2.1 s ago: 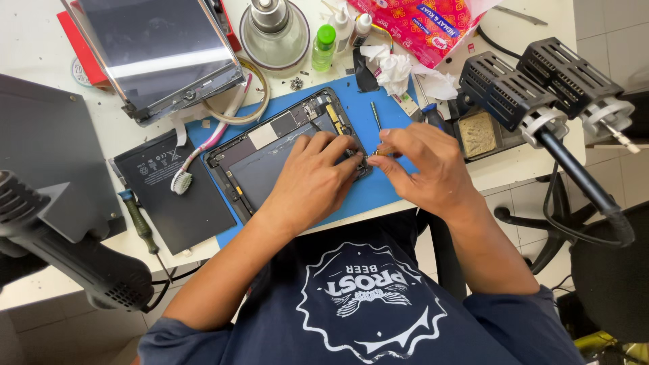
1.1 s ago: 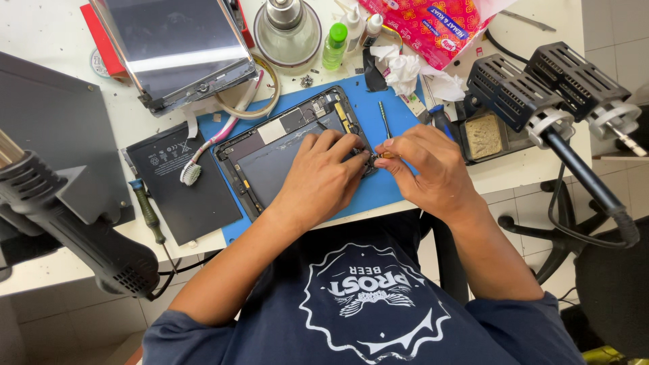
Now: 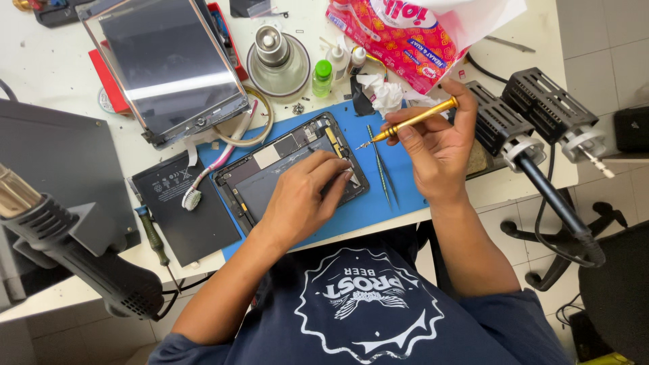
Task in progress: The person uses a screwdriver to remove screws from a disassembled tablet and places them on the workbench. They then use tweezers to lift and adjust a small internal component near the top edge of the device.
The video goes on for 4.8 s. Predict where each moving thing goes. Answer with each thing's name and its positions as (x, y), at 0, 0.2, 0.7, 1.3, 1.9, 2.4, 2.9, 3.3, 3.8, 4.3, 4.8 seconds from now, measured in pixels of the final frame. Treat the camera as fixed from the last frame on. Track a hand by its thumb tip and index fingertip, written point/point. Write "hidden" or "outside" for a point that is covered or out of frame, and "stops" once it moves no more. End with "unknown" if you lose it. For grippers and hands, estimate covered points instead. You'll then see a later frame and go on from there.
gold precision screwdriver: (413, 121) (416, 115) (412, 120) (406, 124) (395, 127) (404, 132) (412, 138) (411, 138) (411, 141) (414, 142) (423, 137)
tiny silver metal bracket: (362, 146) (362, 143) hidden hidden hidden (342, 143) (342, 139) (343, 140) (343, 142) (346, 142) (355, 142)
left hand: (348, 174)/(352, 168) (344, 157)/(351, 152) (361, 139)/(365, 134) (355, 132)/(359, 137) (346, 136)/(348, 142) (317, 129)/(326, 139) (329, 134)/(338, 138) (329, 134)/(340, 138) (332, 137)/(341, 141) (333, 139)/(343, 143) (334, 139)/(347, 145)
right hand: (403, 127)/(447, 82) (403, 122)/(452, 73) (397, 128)/(449, 80) (392, 130)/(443, 84) (381, 135)/(433, 89) (388, 138)/(458, 95) (394, 142)/(471, 108) (392, 144)/(472, 108) (393, 144)/(473, 111) (394, 147)/(475, 117) (405, 141)/(474, 107)

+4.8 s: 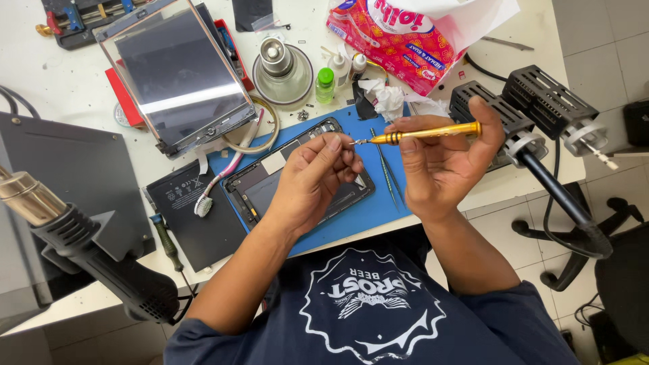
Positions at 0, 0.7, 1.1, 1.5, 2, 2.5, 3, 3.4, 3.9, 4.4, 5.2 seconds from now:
gold precision screwdriver: (424, 134) (428, 135) (429, 138) (428, 140) (407, 144) (399, 161) (401, 161) (401, 161) (403, 162) (416, 152) (417, 153)
tiny silver metal bracket: (358, 142) (361, 144) (362, 147) (362, 149) (366, 158) (372, 173) (373, 173) (372, 173) (373, 173) (370, 166) (370, 167)
left hand: (338, 140)/(351, 146) (347, 143)/(350, 156) (348, 144)/(348, 162) (347, 146)/(349, 161) (349, 170)/(350, 169) (354, 181)/(359, 176) (356, 180)/(360, 177) (357, 179)/(360, 177) (359, 180)/(360, 176) (368, 172)/(365, 171) (365, 172)/(365, 172)
right hand: (407, 139)/(472, 102) (412, 141)/(477, 105) (412, 143)/(478, 108) (412, 143)/(477, 110) (395, 150)/(436, 112) (386, 166)/(405, 135) (389, 165)/(406, 136) (389, 165)/(406, 136) (390, 167)/(410, 135) (402, 158)/(448, 120) (403, 158)/(450, 119)

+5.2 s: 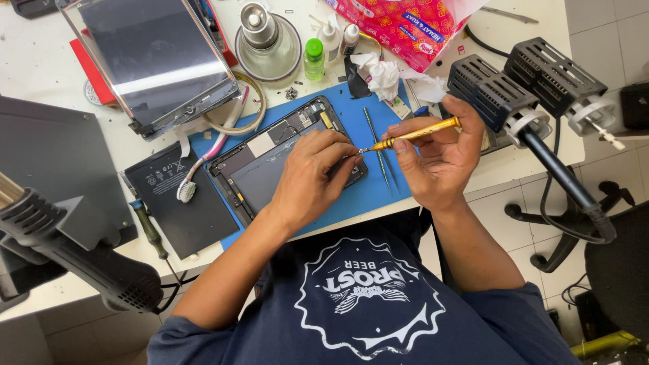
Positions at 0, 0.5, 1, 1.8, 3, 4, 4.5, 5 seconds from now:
gold precision screwdriver: (412, 135) (412, 136) (397, 147) (390, 152) (377, 152) (370, 155) (376, 149) (373, 157)
left hand: (357, 156)/(357, 156) (358, 157)/(358, 156) (346, 165)/(352, 161) (349, 164)/(352, 161) (348, 169)/(352, 161) stops
right hand: (398, 141)/(448, 98) (397, 143)/(448, 100) (384, 150)/(411, 116) (378, 156)/(391, 130) (364, 157)/(367, 135) (361, 158)/(359, 144) (359, 158)/(366, 133) (363, 157)/(367, 138)

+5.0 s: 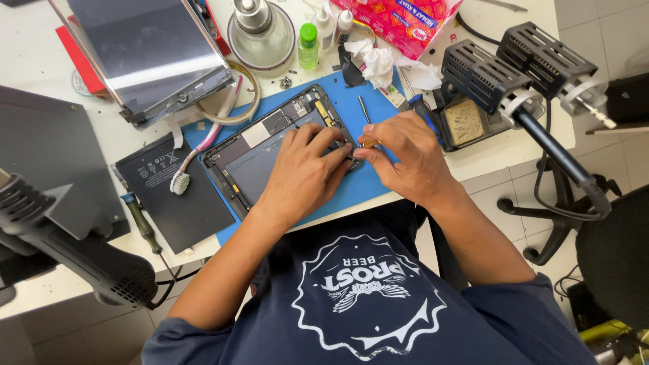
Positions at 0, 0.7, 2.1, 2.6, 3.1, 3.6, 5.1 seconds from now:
gold precision screwdriver: (368, 145) (386, 137) (371, 144) (371, 143) (363, 146) (370, 145) (396, 127)
right hand: (359, 146)/(363, 125) (369, 143)/(388, 115) (363, 148)/(369, 129) (359, 147)/(372, 128) (351, 151)/(357, 131) (360, 149)/(370, 128) (372, 137)/(409, 93)

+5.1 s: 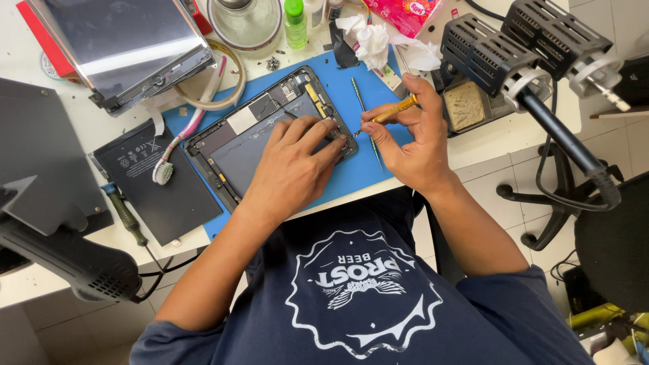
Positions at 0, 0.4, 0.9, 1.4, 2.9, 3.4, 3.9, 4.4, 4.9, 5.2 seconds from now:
gold precision screwdriver: (390, 113) (370, 126) (369, 124) (366, 130) (371, 118) (374, 112) (368, 125) (374, 120) (376, 116) (391, 98)
right hand: (366, 124)/(405, 75) (355, 133)/(373, 99) (356, 129)/(371, 105) (350, 137)/(360, 114) (367, 124)/(369, 82) (373, 118)/(383, 69) (360, 131)/(366, 96) (368, 126)/(376, 81) (369, 122)/(383, 72) (383, 100)/(413, 49)

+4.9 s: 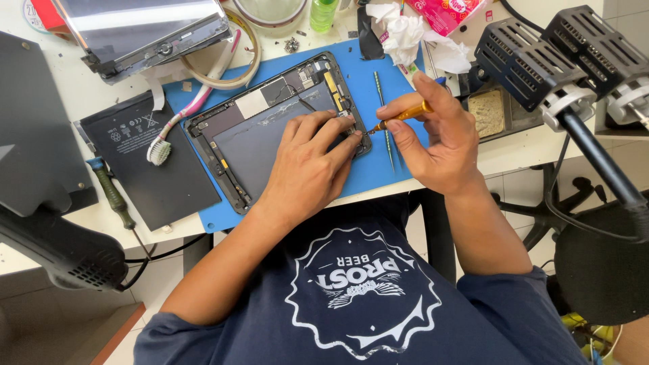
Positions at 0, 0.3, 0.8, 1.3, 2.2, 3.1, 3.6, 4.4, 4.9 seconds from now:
gold precision screwdriver: (401, 117) (420, 99) (418, 90) (417, 89) (425, 90) (427, 89) (418, 93) (413, 93) (408, 90)
tiny silver metal bracket: (369, 133) (374, 125) (367, 125) (366, 122) (373, 120) (370, 117) (359, 125) (357, 124) (353, 120)
left hand: (350, 150)/(359, 138) (353, 148)/(355, 133) (356, 140)/(351, 130) (360, 136)/(355, 134) (358, 140)/(354, 137) (351, 129)/(348, 122) (354, 132)/(348, 132) (349, 130)/(345, 130) (346, 138)/(339, 121)
right hand: (391, 121)/(416, 71) (410, 100)/(453, 49) (417, 85)/(447, 42) (416, 83)/(444, 44) (425, 82)/(456, 46) (423, 86)/(461, 45) (411, 90)/(450, 48) (406, 90)/(446, 45) (402, 89)/(446, 43)

